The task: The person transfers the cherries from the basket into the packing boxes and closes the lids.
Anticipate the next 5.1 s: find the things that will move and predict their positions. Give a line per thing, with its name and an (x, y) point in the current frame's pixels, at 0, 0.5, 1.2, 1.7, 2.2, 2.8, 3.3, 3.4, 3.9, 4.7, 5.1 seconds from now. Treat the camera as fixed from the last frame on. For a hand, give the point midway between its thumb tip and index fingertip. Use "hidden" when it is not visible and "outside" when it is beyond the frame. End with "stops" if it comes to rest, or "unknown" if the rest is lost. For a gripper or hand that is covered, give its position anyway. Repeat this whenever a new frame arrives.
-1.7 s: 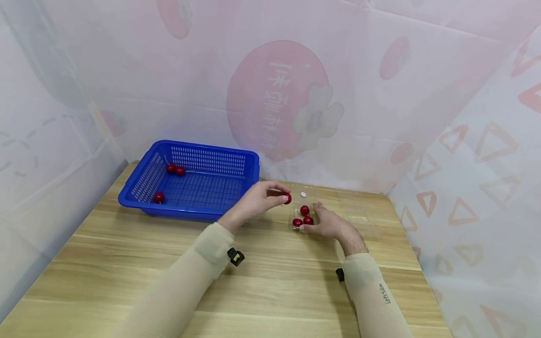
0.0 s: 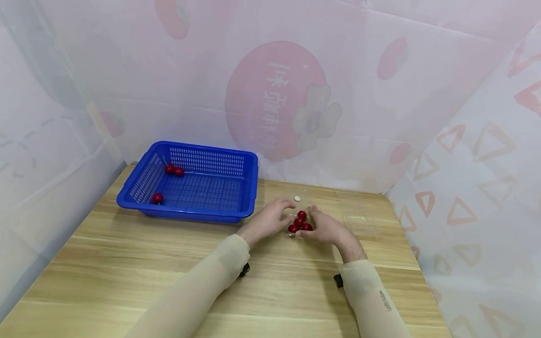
left hand: (287, 212) (285, 223) unknown
right hand: (296, 219) (295, 221) (309, 189) (310, 184) (310, 187) (309, 197) (300, 212) (299, 214) unknown

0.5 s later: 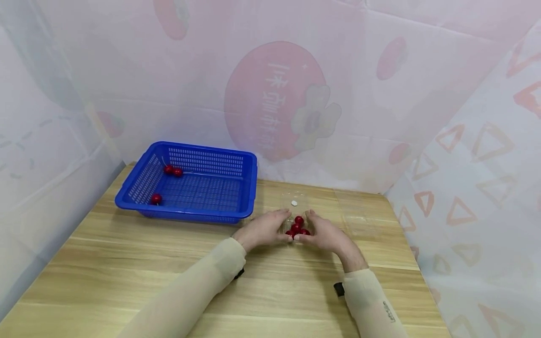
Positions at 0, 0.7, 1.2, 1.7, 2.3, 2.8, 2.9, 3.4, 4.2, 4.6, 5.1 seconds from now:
right hand: (294, 221) (309, 189) (310, 185) (309, 187) (308, 198) (300, 212) (298, 214) unknown

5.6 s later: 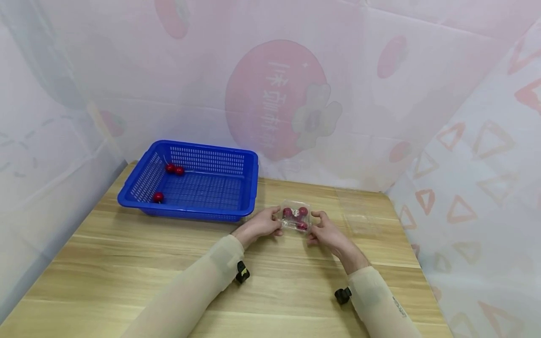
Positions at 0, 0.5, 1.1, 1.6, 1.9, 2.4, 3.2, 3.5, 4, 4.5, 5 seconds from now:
clear plastic clamshell box with sticker: (294, 217) (295, 216) (296, 208) (302, 196) (303, 191) (317, 190) stops
clear plastic clamshell box: (355, 212) (355, 212) (355, 212) (355, 212) (355, 212) (355, 212) (355, 215) (356, 214) (357, 207) (337, 201) (299, 206)
left hand: (273, 216) (273, 215) (279, 215) (279, 214) (281, 212) (276, 207) (246, 196) (241, 205) (239, 213) stops
right hand: (304, 221) (303, 216) (288, 214) (294, 202) (296, 196) (307, 194) (345, 206) (347, 210) (348, 205) (328, 198) (291, 204)

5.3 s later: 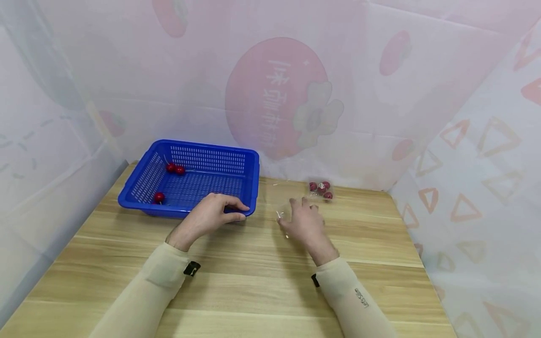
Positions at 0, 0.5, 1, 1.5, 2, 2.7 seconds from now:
left hand: (240, 214) (240, 214) (240, 213) (239, 214) (238, 213) (210, 190)
right hand: (278, 208) (279, 213) (278, 213) (280, 221) (273, 216) (274, 217)

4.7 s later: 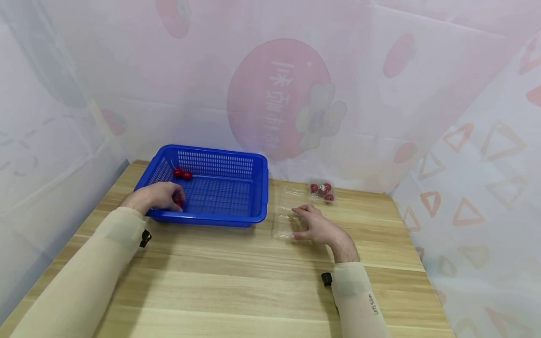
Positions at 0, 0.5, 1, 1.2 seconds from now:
red cherry: (178, 200) (185, 198) (204, 193) (213, 191)
left hand: (176, 206) (183, 203) (203, 196) (211, 194)

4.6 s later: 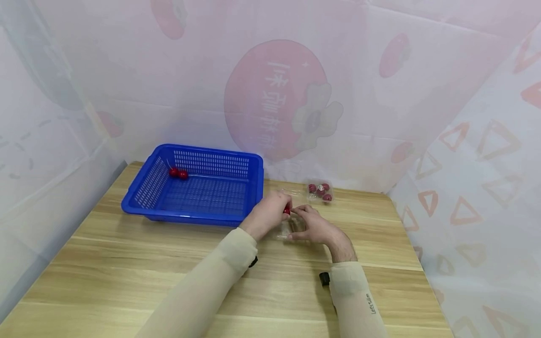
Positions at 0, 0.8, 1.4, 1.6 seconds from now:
left hand: (283, 213) (280, 212) (272, 194) (262, 189)

